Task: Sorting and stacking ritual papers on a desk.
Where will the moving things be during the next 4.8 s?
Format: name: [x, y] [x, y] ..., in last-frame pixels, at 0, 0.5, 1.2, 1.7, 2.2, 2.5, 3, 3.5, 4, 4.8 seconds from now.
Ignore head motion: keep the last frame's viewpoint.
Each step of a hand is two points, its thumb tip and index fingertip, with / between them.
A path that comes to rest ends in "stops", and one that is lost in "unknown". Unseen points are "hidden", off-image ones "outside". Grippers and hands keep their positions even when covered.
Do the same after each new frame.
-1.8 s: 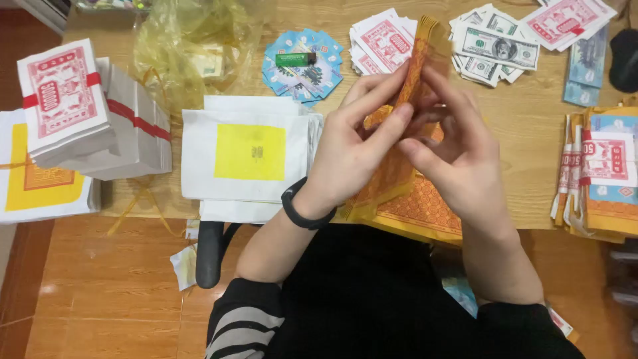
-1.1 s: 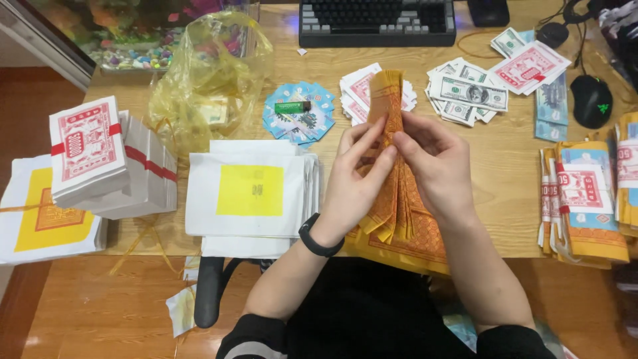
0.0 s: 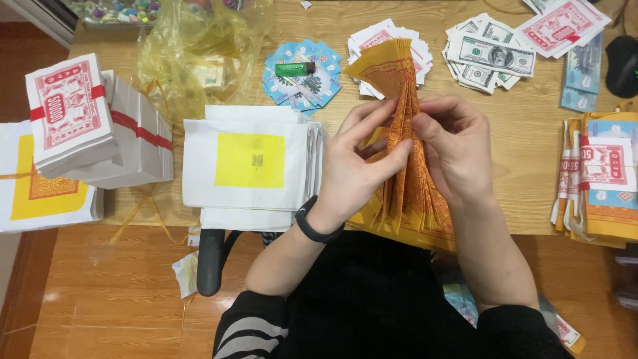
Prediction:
orange patterned paper sheets: [415, 140] [417, 138] [412, 139] [478, 135] [524, 156] [530, 155] [530, 155] [530, 155] hidden hidden
orange patterned paper sheets: [395, 134] [394, 132] [392, 133] [415, 125] [362, 125] [347, 123] [357, 120] [555, 78] [510, 155] [507, 156]
tied bundle of orange patterned paper: [409, 204] [409, 204] [409, 204] [409, 204] [409, 204] [409, 204] [402, 175] [382, 182] stops
left hand: [411, 146]/[394, 99] [416, 150]/[394, 99] [407, 143]/[391, 99] [384, 141]/[392, 109] [327, 121]/[307, 80] [312, 121]/[288, 79] [318, 115]/[298, 71] [521, 56]/[505, 50] [500, 104]/[523, 105] [512, 114]/[522, 118]
right hand: [418, 116]/[424, 106] [411, 121]/[421, 106] [413, 120]/[418, 109] [509, 129]/[514, 124] [572, 134]/[575, 135] [502, 149]/[503, 128] [426, 165]/[454, 137] [453, 158]/[471, 143] [549, 172]/[563, 165] [545, 185]/[584, 168]

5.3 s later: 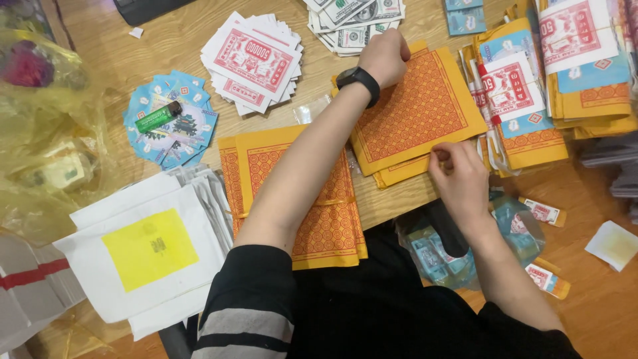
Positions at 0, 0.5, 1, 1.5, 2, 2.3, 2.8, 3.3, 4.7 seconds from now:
orange patterned paper sheets: [417, 108] [393, 121] stops
tied bundle of orange patterned paper: [301, 199] [301, 199] [296, 196] [294, 199] [290, 206] [288, 207] [277, 214] [269, 210] [161, 317]
fanned pile of blue paper notes: [170, 120] [170, 120] [170, 120] [170, 120] [148, 107] [98, 120] [28, 191] stops
green lighter: [158, 117] [158, 117] [158, 117] [158, 117] [137, 94] [95, 111] hidden hidden [85, 118]
left hand: [392, 65]/[407, 60] [357, 86]/[363, 70] [192, 253]/[180, 235] [182, 191]/[166, 170] [177, 132]/[165, 95] [169, 133]/[161, 86] [240, 273]/[221, 245] [223, 272]/[217, 247] [241, 302]/[236, 294]
right hand: [436, 154]/[435, 150] [420, 170]/[414, 169] [362, 191]/[356, 175] [352, 187]/[350, 162] [352, 195]/[351, 165] [353, 192]/[351, 160] [335, 214]/[343, 165] [334, 189]/[336, 148] [329, 270]/[317, 259]

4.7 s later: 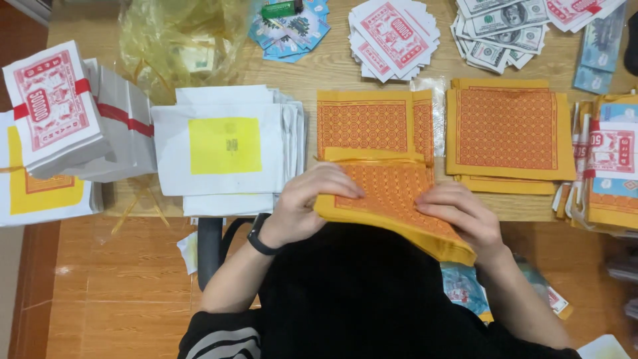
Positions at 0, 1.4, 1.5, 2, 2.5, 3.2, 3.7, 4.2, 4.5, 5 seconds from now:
orange patterned paper sheets: [391, 204] [392, 145] [392, 147] [391, 143] [386, 148] [399, 147] [587, 126] [520, 132] [514, 138] [518, 103]
orange patterned paper sheets: [385, 197] [382, 143] [382, 142] [380, 141] [374, 145] [383, 148] [337, 126] [346, 129] [356, 131] [538, 178]
left hand: [357, 207]/[358, 198] [378, 164]/[370, 124] [386, 169]/[370, 120] [387, 173]/[370, 122] [382, 176]/[365, 125] [369, 174]/[371, 133] [298, 146]/[290, 115] [304, 149]/[297, 116] [309, 150]/[303, 118] [494, 209]/[548, 213]
right hand: [425, 220]/[415, 208] [396, 145]/[396, 134] [394, 142]/[394, 129] [392, 143]/[395, 129] [390, 146]/[392, 131] [390, 163]/[399, 153] outside [570, 130]/[565, 131] [562, 132]/[552, 131] outside

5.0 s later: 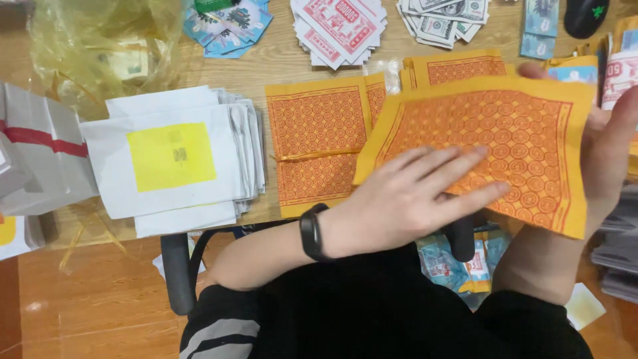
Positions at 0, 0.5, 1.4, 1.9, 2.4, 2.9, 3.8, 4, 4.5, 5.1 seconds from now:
orange patterned paper sheets: [483, 150] [496, 96] [461, 110] stops
orange patterned paper sheets: hidden hidden hidden hidden [345, 175] [357, 212] [352, 97] [350, 116] [339, 130] [356, 140]
orange patterned paper sheets: hidden hidden hidden hidden [339, 172] [349, 208] [338, 92] [335, 109] [330, 125] [332, 136]
left hand: [451, 185]/[501, 184] [418, 201]/[444, 167] [372, 216]/[379, 194] [348, 211]/[352, 182] [342, 186]/[347, 179] [250, 224]/[332, 208] [378, 163]/[340, 89] [357, 150]/[341, 100] [340, 133]/[333, 101] [348, 139]/[335, 111]
right hand: [595, 137]/[597, 75] [546, 78]/[566, 91] [524, 58]/[544, 45] [395, 181]/[383, 169] [381, 181]/[369, 148] [400, 190]/[394, 174] [354, 147]/[373, 149] [369, 128]/[391, 157] [344, 152]/[340, 103] [355, 154]/[365, 94]

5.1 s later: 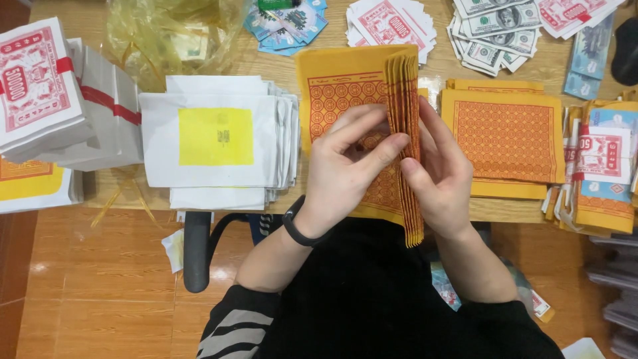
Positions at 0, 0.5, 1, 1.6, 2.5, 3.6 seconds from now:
orange patterned paper sheets: [407, 145] [407, 145] [405, 146] [407, 142] [415, 138] [514, 139]
orange patterned paper sheets: [384, 138] [383, 138] [382, 137] [382, 136] [378, 135] [247, 137]
left hand: [401, 142]/[392, 114] [404, 144]/[392, 110] [400, 140]/[388, 111] [400, 139]/[390, 111] [396, 136]/[388, 127] [221, 117]/[233, 135]
right hand: [404, 158]/[423, 103] [404, 158]/[419, 105] [401, 159]/[418, 106] [405, 158]/[421, 108] [415, 159]/[428, 108] [553, 134]/[561, 111]

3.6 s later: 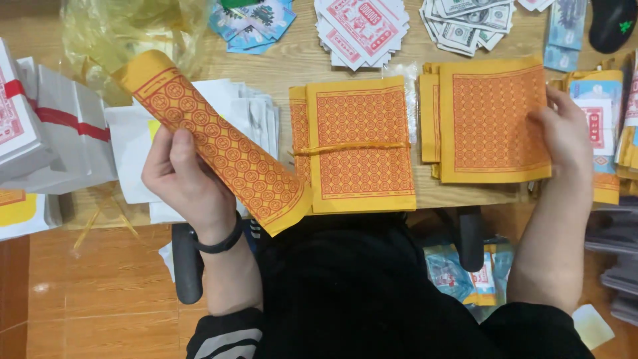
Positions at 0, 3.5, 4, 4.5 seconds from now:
orange patterned paper sheets: [221, 145] [490, 126] stops
imitation hundred-dollar bills: hidden outside [468, 11] [470, 13]
left hand: [180, 132]/[197, 149] outside [444, 22]/outside [443, 28]/outside
right hand: [532, 112]/[539, 87] outside [483, 35]/[486, 14] [474, 29]/outside

